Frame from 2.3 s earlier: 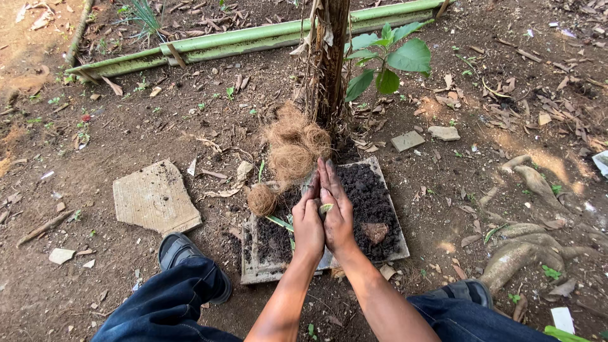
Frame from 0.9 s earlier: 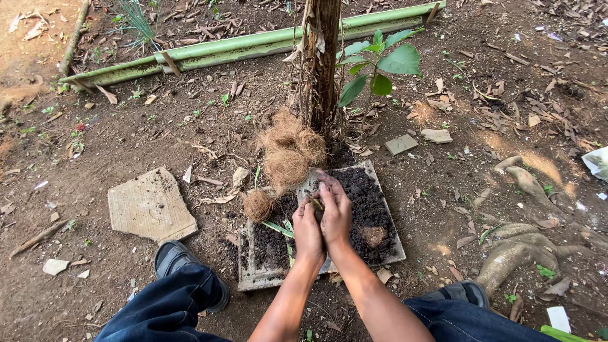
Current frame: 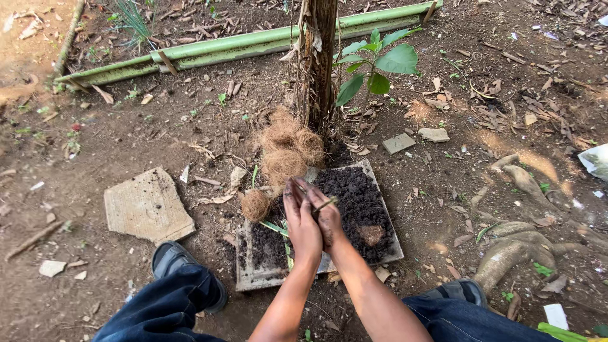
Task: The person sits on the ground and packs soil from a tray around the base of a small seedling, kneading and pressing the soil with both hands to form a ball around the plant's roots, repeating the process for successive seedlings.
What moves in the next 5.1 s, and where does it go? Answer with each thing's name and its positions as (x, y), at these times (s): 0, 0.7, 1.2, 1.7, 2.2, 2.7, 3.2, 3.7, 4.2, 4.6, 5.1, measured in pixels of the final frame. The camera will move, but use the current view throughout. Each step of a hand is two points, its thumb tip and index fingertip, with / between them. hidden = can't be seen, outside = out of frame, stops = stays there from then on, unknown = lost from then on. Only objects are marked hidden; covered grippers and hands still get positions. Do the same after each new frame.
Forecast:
soil ball with green seedling: (314, 212) (314, 207) (313, 207) (315, 207) (316, 198) (314, 205) (320, 209) (313, 211) (319, 209) (306, 211) (300, 211)
left hand: (303, 204)/(290, 190) (302, 196)/(319, 190) (306, 200)/(305, 180) (305, 201)/(313, 185) (298, 189)/(312, 181) (307, 198)/(319, 193) (309, 203)/(318, 195) (306, 202)/(308, 182) (304, 193)/(304, 175) (294, 191)/(307, 188) (300, 197)/(320, 185)
right hand: (312, 191)/(300, 183) (336, 183)/(319, 170) (321, 190)/(307, 178) (318, 189)/(310, 174) (356, 171)/(331, 166) (325, 187)/(312, 186) (329, 192)/(321, 185) (314, 194)/(305, 178) (326, 180)/(314, 167) (332, 193)/(313, 168) (298, 215)/(283, 190)

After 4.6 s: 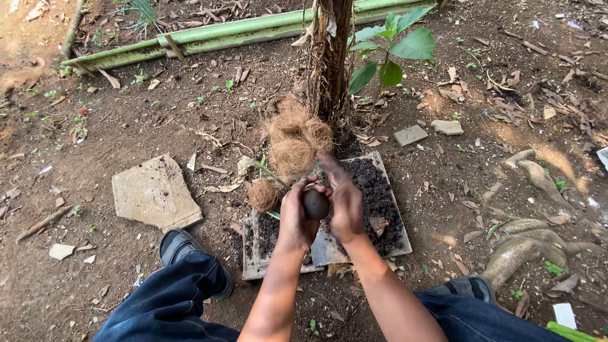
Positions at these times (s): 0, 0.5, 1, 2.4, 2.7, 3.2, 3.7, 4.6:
soil ball with green seedling: (314, 203) (309, 203) (313, 205) (322, 207) (310, 206) (311, 210) (330, 210) (319, 204)
left hand: (302, 182)/(315, 180) (309, 189)/(329, 177) (316, 191)/(331, 192) (316, 189)/(326, 184) (321, 195)/(324, 179) (317, 189)/(330, 188) (324, 188)/(326, 185) (321, 193)/(329, 189)
right hand: (342, 186)/(322, 160) (307, 208)/(292, 181) (324, 192)/(318, 166) (351, 172)/(335, 159) (296, 219)/(289, 181) (302, 206)/(301, 179) (352, 168)/(327, 170) (326, 190)/(320, 175)

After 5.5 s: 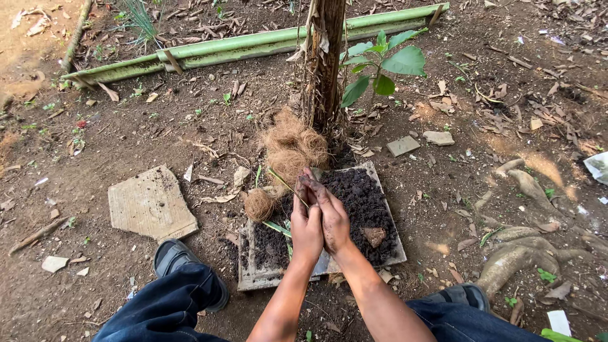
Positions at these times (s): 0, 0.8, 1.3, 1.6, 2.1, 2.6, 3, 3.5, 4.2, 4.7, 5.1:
soil ball with green seedling: (313, 206) (333, 201) (326, 219) (326, 220) (329, 210) (308, 210) (316, 214) stops
left hand: (316, 204)/(304, 177) (312, 196)/(318, 188) (316, 199)/(324, 195) (316, 200)/(325, 199) (323, 201)/(328, 189) (291, 197)/(314, 196) (299, 199)/(322, 198) (300, 199)/(320, 199) stops
right hand: (320, 190)/(307, 174) (359, 182)/(338, 169) (351, 187)/(324, 174) (346, 190)/(317, 184) (354, 179)/(337, 172) (339, 192)/(342, 187) (331, 225)/(333, 201) (333, 228)/(332, 213) (339, 233)/(331, 214) (336, 218)/(340, 205) (344, 201)/(344, 195)

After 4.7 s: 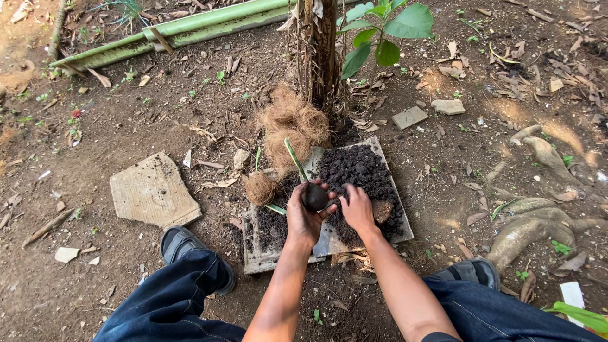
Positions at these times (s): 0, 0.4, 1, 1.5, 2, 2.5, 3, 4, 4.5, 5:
left hand: (302, 183)/(318, 181) (303, 182)/(319, 181) (304, 183)/(319, 181) (304, 182)/(319, 180) (304, 182)/(320, 181) (304, 181)/(320, 180) (305, 181)/(320, 180) (300, 177)/(319, 165) (304, 175)/(317, 178) (297, 177)/(316, 174)
right hand: (341, 196)/(344, 183) (348, 179)/(348, 173) (354, 176)/(352, 192) (363, 164)/(344, 168) (369, 171)/(360, 191) (355, 172)/(343, 179) (359, 168)/(350, 173) (314, 179)/(304, 160) (329, 189)/(328, 145) (329, 172)/(311, 160)

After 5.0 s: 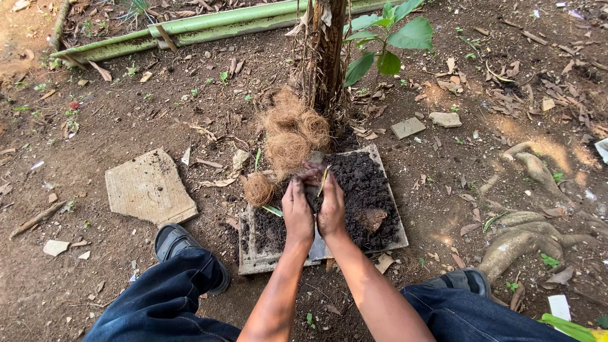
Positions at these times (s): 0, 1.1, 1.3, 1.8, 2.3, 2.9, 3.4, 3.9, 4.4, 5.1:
left hand: (297, 180)/(315, 178) (305, 186)/(300, 164) (292, 183)/(290, 156) (311, 180)/(315, 174) (313, 189)/(318, 179) (312, 177)/(328, 184) (307, 189)/(313, 175) (303, 193)/(310, 176) (306, 190)/(303, 166) (308, 193)/(322, 191)
right hand: (328, 177)/(311, 165) (334, 175)/(313, 185) (342, 167)/(312, 172) (333, 191)/(305, 165) (324, 188)/(314, 174) (333, 182)/(331, 151) (337, 169)/(304, 163) (324, 173)/(314, 154) (326, 170)/(322, 146) (330, 183)/(330, 155)

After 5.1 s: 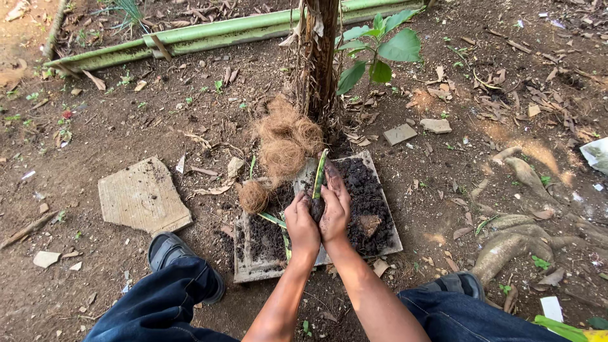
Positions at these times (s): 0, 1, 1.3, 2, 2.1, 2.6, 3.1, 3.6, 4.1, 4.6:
soil ball with green seedling: (317, 205) (318, 206) (317, 206) (317, 209) (319, 207) (325, 207) (337, 199) (312, 195) (312, 201) (315, 203)
left hand: (303, 199)/(317, 197) (304, 201)/(318, 186) (301, 202)/(302, 178) (298, 203)/(295, 175) (303, 200)/(289, 173) (314, 198)/(325, 199) (349, 201)/(338, 194) (311, 184)/(309, 180) stops
right hand: (325, 189)/(324, 161) (320, 190)/(310, 183) (323, 184)/(307, 166) (321, 187)/(310, 176) (325, 185)/(312, 176) (340, 176)/(338, 155) (358, 164)/(346, 159) (330, 195)/(335, 185) (324, 217)/(328, 203) (329, 209)/(328, 207)

